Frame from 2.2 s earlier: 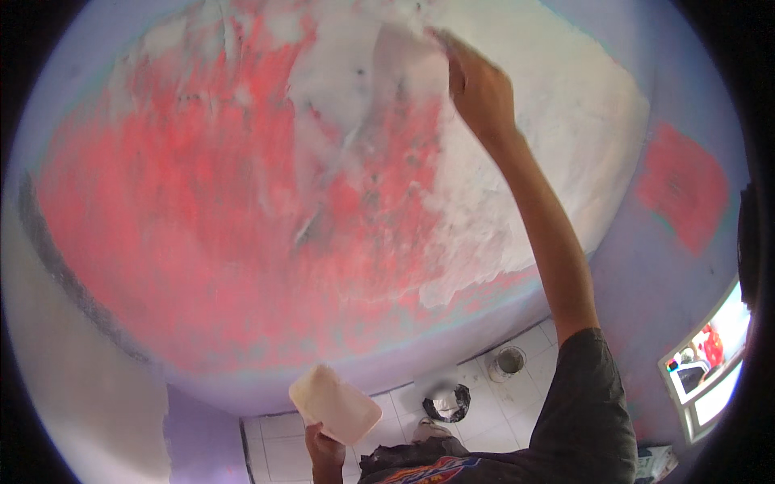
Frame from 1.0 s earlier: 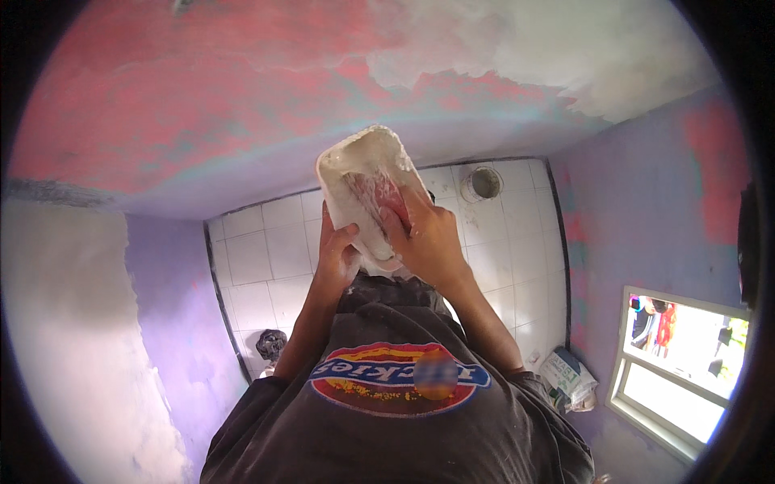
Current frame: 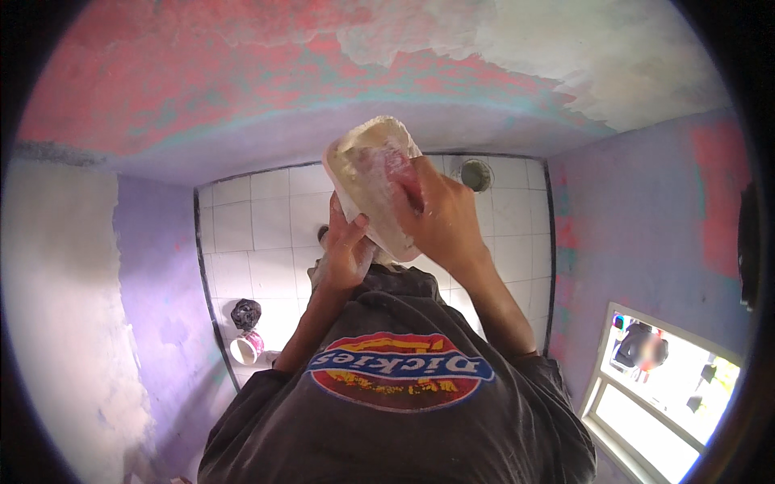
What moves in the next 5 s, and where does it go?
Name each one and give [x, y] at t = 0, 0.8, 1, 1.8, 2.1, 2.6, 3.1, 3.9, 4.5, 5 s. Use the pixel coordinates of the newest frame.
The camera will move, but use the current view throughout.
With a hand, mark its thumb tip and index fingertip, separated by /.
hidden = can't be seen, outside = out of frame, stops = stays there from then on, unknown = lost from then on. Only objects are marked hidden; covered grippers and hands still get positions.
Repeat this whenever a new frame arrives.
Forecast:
pale pink plastic putty tray: [377, 185] [405, 208] [418, 218] [423, 224] [454, 257] [473, 253] [423, 252] [385, 231] [388, 221] [380, 229]
red putty scraper: [395, 179] [441, 189] [440, 208] [497, 184] [533, 153] [539, 143] hidden hidden outside hidden
left hand: [361, 216]/[354, 179] [398, 241]/[376, 206] [408, 250]/[392, 208] [402, 269]/[378, 211] [429, 307]/[396, 235] [436, 324]/[419, 213] [380, 333]/[368, 243] [348, 285]/[356, 224] [349, 279]/[355, 219] [350, 279]/[353, 238]
right hand: [396, 191]/[404, 178] [448, 202]/[457, 193] [451, 213]/[461, 203] [509, 185]/[507, 175] [547, 158]/[543, 148] [554, 145]/[551, 134] unknown

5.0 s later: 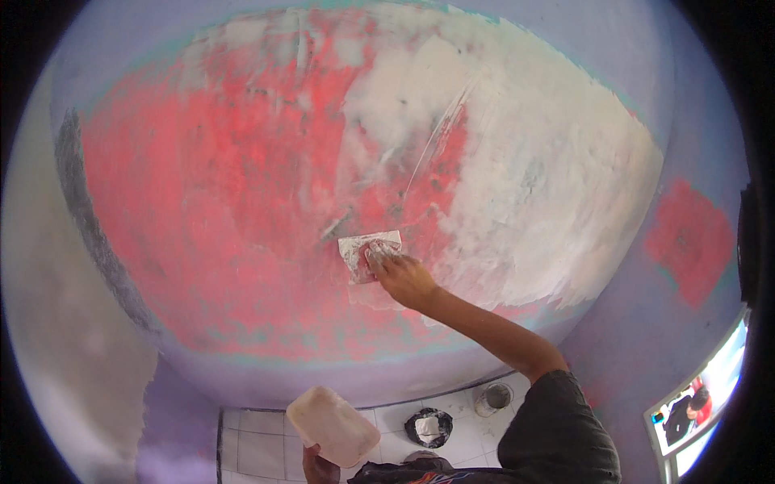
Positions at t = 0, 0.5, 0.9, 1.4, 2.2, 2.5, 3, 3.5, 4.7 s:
pale pink plastic putty tray: [333, 427] [336, 429] [330, 435] [331, 433] [328, 429] [322, 435] [317, 441] [310, 439] [305, 441]
red putty scraper: [371, 255] [386, 267] [441, 113] [475, 79] [417, 119] [402, 171] [354, 219] [328, 256] [361, 146]
left hand: [317, 447]/[322, 433] [319, 450]/[325, 431] [312, 452]/[317, 440] [312, 448]/[319, 435] [312, 445]/[315, 431] [306, 451]/[309, 436] [312, 459]/[302, 447] [295, 460]/[300, 440] [290, 461]/[293, 441]
right hand: [385, 263]/[368, 245] [400, 273]/[389, 255] [466, 134]/[458, 122] [505, 103]/[488, 79] [446, 138]/[434, 122] [426, 185]/[416, 172] [379, 229]/[360, 215] [343, 266]/[327, 247] [390, 163]/[373, 142]

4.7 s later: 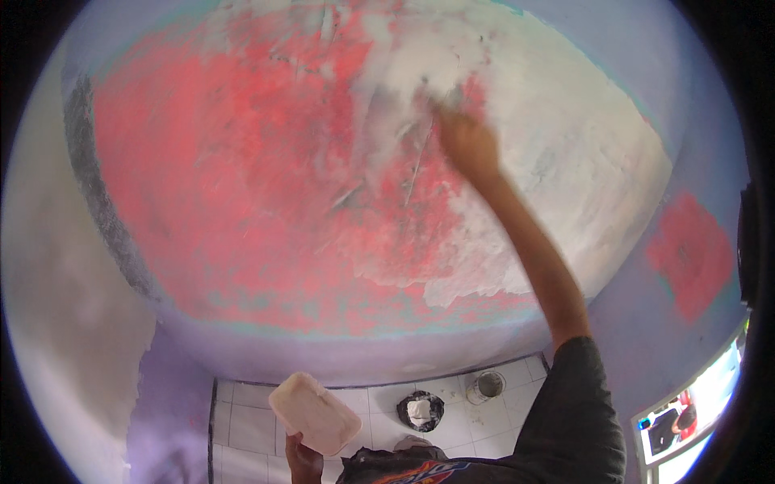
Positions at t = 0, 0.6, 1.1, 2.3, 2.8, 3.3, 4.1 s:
pale pink plastic putty tray: [315, 414] [320, 415] [327, 410] [344, 403] [341, 404] [328, 405] [319, 415]
red putty scraper: [421, 106] [471, 75] [467, 145] [458, 146] [416, 168] [387, 195] outside
left hand: [299, 436]/[301, 414] [303, 437]/[306, 413] [309, 430]/[313, 407] [328, 423]/[329, 401] [328, 420]/[326, 406] [314, 423]/[317, 408] [305, 434]/[306, 417]
right hand: [447, 127]/[434, 104] [492, 103]/[486, 86] [491, 167]/[482, 149] [478, 164]/[472, 148] [435, 184]/[423, 165] [409, 208]/[389, 192] [502, 8]/outside

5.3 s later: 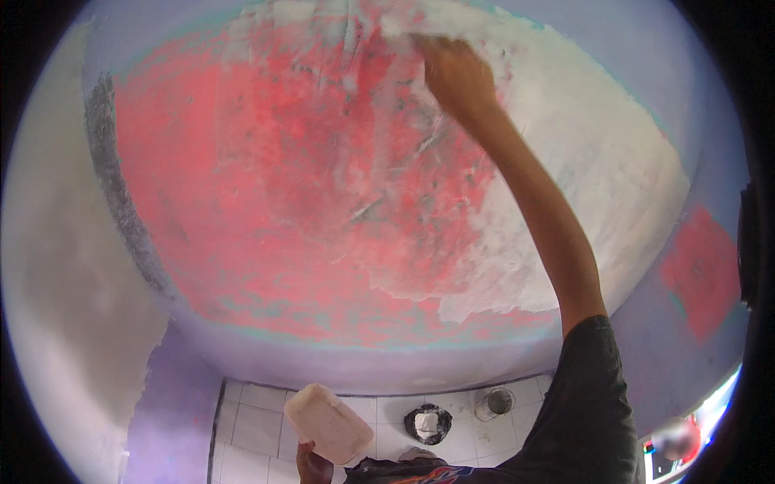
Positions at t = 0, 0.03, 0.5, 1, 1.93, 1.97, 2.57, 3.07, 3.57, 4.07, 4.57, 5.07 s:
red putty scraper: [407, 35] [407, 23] [350, 185] [368, 233] [414, 185] [414, 188] [413, 109] [408, 81] [357, 281] [353, 247] [407, 105] [467, 64]
left hand: [313, 443]/[319, 424] [311, 441]/[318, 423] [303, 447]/[306, 427] [305, 445]/[309, 425] [301, 454]/[306, 435] [300, 451]/[306, 433] [301, 441]/[308, 422] [298, 448]/[304, 427] [299, 446]/[304, 425] [302, 444]/[308, 424] stops
right hand: [429, 68]/[413, 52] [435, 45]/[420, 28] [376, 198]/[362, 181] [376, 255]/[366, 235] [413, 227]/[411, 215] [410, 240]/[408, 229] [421, 144]/[415, 125] [422, 118]/[415, 103] [371, 284]/[363, 269] [358, 258]/[348, 239] [420, 136]/[410, 116] [476, 94]/[468, 68]

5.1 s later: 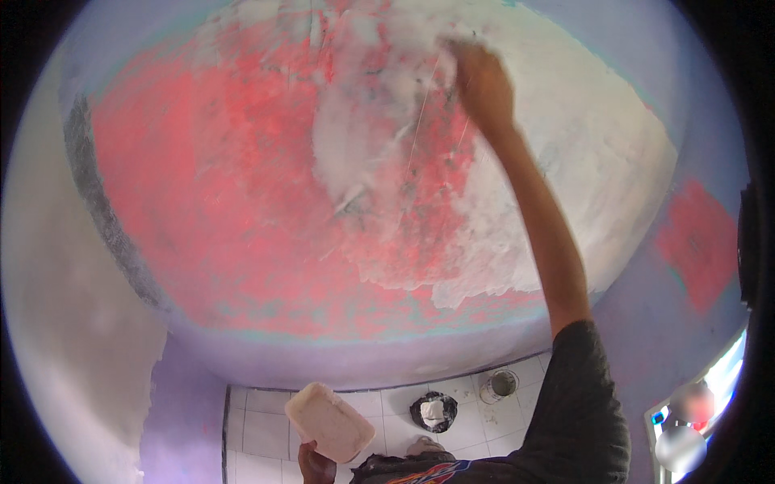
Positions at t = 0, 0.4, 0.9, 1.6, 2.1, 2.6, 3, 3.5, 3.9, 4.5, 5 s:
pale pink plastic putty tray: [329, 422] [337, 418] [340, 422] [380, 426] [376, 434] [378, 425] [359, 407] [339, 389] [329, 395] stops
red putty scraper: [448, 46] [411, 258] [451, 180] [460, 206] [526, 65] [479, 168] [452, 215] [493, 41] [427, 214] [404, 228] [402, 280]
left hand: [314, 443]/[317, 424] [317, 439]/[324, 417] [324, 444]/[331, 424] [365, 451]/[364, 429] [364, 459]/[360, 436] [363, 447]/[363, 423] [344, 426]/[347, 404] [316, 410]/[324, 389] [308, 412]/[319, 393] stops
right hand: [460, 76]/[449, 51] [427, 261]/[414, 247] [466, 195]/[453, 173] [465, 215]/[457, 194] [534, 103]/[526, 81] [497, 191]/[485, 172] [468, 226]/[457, 207] [503, 81]/[493, 62] [449, 227]/[436, 211] [430, 243]/[419, 227] [418, 282]/[407, 264]

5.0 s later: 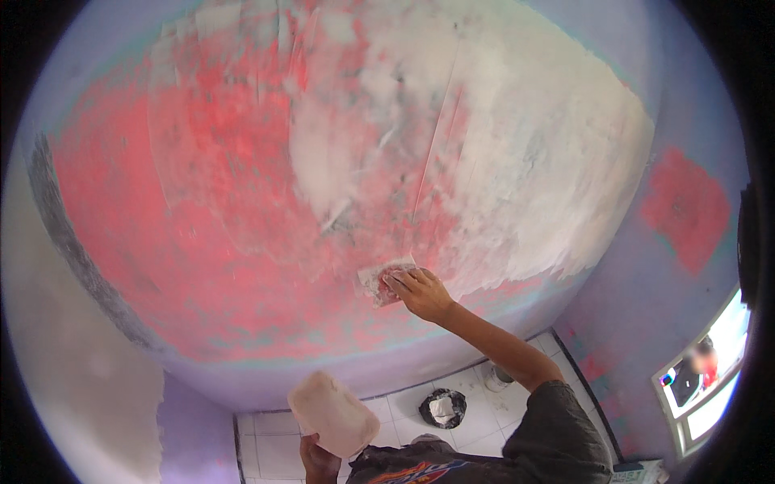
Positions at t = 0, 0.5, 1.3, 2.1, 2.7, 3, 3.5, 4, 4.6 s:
pale pink plastic putty tray: [333, 414] [330, 415] [355, 410] [341, 406] [335, 405] [336, 411] [340, 422] [392, 404] [466, 443]
red putty scraper: [387, 282] [445, 140] [428, 89] [396, 132] [450, 49] [417, 279] [453, 218] [437, 384] [504, 416]
left hand: [314, 436]/[321, 414] [310, 438]/[317, 416] [334, 432]/[341, 411] [319, 429]/[328, 409] [314, 428]/[321, 409] [317, 431]/[324, 411] [319, 439]/[325, 419] [375, 430]/[369, 405] [447, 472]/[439, 448]
right hand: [404, 281]/[390, 266] [463, 158]/[443, 138] [447, 113]/[434, 100] [417, 153]/[401, 138] [467, 78]/[451, 58] [435, 277]/[421, 265] [465, 223]/[451, 211] [451, 380]/[445, 371] [508, 423]/[502, 411]

